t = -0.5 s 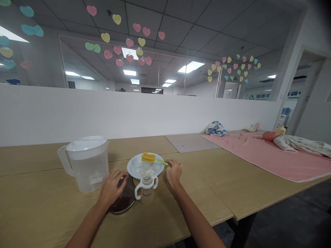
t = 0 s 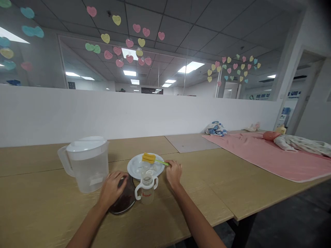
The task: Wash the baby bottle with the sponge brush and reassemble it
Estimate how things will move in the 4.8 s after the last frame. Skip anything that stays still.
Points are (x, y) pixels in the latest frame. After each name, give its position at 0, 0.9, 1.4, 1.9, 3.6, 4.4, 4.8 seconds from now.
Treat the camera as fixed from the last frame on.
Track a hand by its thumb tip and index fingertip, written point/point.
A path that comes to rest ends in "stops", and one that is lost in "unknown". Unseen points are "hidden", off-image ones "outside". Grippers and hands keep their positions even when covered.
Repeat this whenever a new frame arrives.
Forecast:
yellow sponge brush with green handle: (154, 160) (154, 159) (151, 162) (148, 163) (152, 154) (153, 161) (152, 164)
clear bottle cap: (139, 169) (138, 165) (135, 163) (135, 163) hidden hidden hidden
left hand: (127, 178)/(128, 178) (140, 165)/(140, 164) (136, 166)/(139, 158) (138, 166)/(136, 158) unknown
right hand: (171, 167)/(164, 162) (172, 166)/(164, 162) (169, 166)/(161, 164) (164, 166)/(159, 163) (167, 162)/(162, 159) (168, 165)/(163, 163) (167, 166)/(162, 164)

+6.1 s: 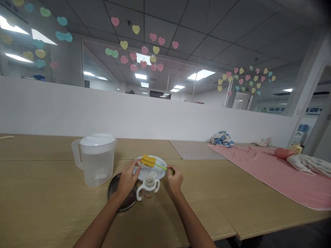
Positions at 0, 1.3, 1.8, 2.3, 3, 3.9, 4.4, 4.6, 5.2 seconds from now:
yellow sponge brush with green handle: (155, 164) (156, 171) (157, 170) (161, 165) (162, 161) (163, 159) (162, 160) (162, 159) (157, 164)
clear silicone nipple: (139, 163) (127, 172) (127, 172) (131, 181) (129, 190) (132, 193) stops
left hand: (139, 167)/(141, 161) (126, 168)/(130, 171) (125, 167)/(129, 169) (133, 179)/(133, 180) (133, 179)/(132, 181) (148, 174)/(146, 173) (139, 169)/(145, 170) (139, 167)/(142, 167) (139, 171)/(142, 167)

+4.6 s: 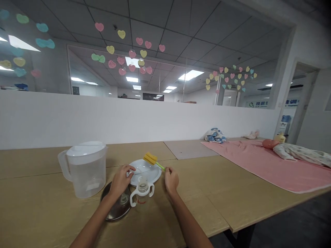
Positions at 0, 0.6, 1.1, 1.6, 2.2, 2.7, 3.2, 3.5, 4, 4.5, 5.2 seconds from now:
yellow sponge brush with green handle: (156, 162) (150, 167) (148, 170) (146, 170) (147, 169) (149, 166) (153, 163) stops
bottle straw with round disc: (136, 172) (134, 174) (136, 171) (135, 171) (134, 169) (132, 168) (130, 173) (128, 172) (123, 184) (118, 193) (113, 199)
left hand: (132, 173)/(135, 172) (131, 176)/(135, 172) (131, 175)/(132, 170) (130, 176)/(132, 172) (129, 178)/(133, 173) (127, 177)/(130, 173) (126, 177)/(129, 176) (123, 175)/(127, 169) (118, 177)/(123, 181) (114, 181)/(118, 187) (114, 180)/(117, 184)
right hand: (168, 168)/(165, 170) (164, 170)/(162, 171) (162, 169)/(161, 171) (160, 169)/(159, 171) (160, 169)/(160, 170) (161, 169)/(161, 169) stops

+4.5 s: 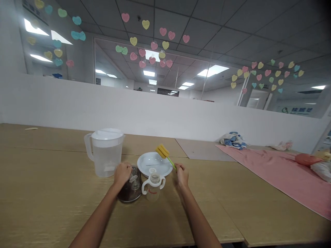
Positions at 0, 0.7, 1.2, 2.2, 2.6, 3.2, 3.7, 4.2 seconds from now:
yellow sponge brush with green handle: (167, 156) (166, 156) (165, 157) (166, 157) (167, 156) (165, 158) (162, 160) (162, 160)
bottle straw with round disc: (131, 179) (127, 184) (128, 190) (128, 192) (132, 193) stops
white screw collar ring: (153, 171) (153, 171) (153, 171) (153, 171) (153, 169) (150, 159) (136, 169) (136, 183)
left hand: (129, 167)/(131, 174) (129, 167)/(131, 171) (138, 165)/(139, 165) (131, 164)/(131, 162) (152, 164)/(152, 164) (149, 159)/(149, 156) (135, 166)/(136, 166) (135, 177)/(137, 177)

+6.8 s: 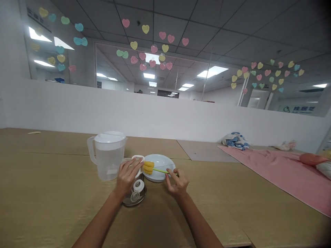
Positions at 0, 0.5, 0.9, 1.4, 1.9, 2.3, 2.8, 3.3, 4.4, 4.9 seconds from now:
yellow sponge brush with green handle: (154, 169) (156, 169) (158, 164) (181, 158) (173, 168) (172, 163) (170, 158) stops
baby bottle with white handles: (132, 167) (138, 167) (133, 166) (134, 168) (155, 192) (159, 193) stops
bottle straw with round disc: (134, 196) (134, 196) (134, 196) (134, 196) (134, 196) (134, 196) (134, 196) (134, 196) (137, 185) (147, 172)
left hand: (139, 170)/(144, 162) (143, 171)/(152, 164) (139, 166)/(144, 158) (141, 168)/(140, 158) (159, 198)/(159, 182) (162, 196)/(166, 183) (159, 193)/(162, 177) (133, 172)/(135, 174) (130, 187)/(131, 187) (139, 171)/(137, 168)
right hand: (168, 174)/(166, 170) (165, 174)/(164, 170) (173, 169)/(172, 166) (183, 172)/(182, 169) (174, 175)/(174, 172) (174, 174)/(174, 175) (172, 176)/(172, 175) (179, 170)/(177, 163) (174, 167)/(171, 164) (174, 168)/(172, 164)

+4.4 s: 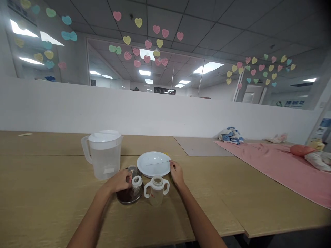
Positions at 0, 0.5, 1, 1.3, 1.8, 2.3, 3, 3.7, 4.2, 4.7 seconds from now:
bottle straw with round disc: (131, 183) (137, 169) (146, 162) (152, 170) (150, 168) (148, 167) (150, 167) (154, 166) stops
thin wire straw brush: (158, 163) (159, 163) (160, 164) (163, 164) (150, 156) (153, 147) (155, 153) (159, 155) (157, 155) (156, 155)
left hand: (128, 185)/(129, 185) (136, 169)/(134, 166) (148, 159)/(149, 162) (152, 168)/(153, 172) (152, 169)/(154, 174) (151, 169)/(151, 172) (152, 168)/(151, 174) (153, 168)/(153, 174) (153, 169)/(151, 177) (153, 169)/(151, 178)
right hand: (172, 163)/(169, 161) (171, 165)/(169, 161) (171, 167)/(170, 162) (174, 163)/(172, 161) (150, 149)/(148, 150) (163, 127)/(164, 139) (152, 133)/(156, 147) stops

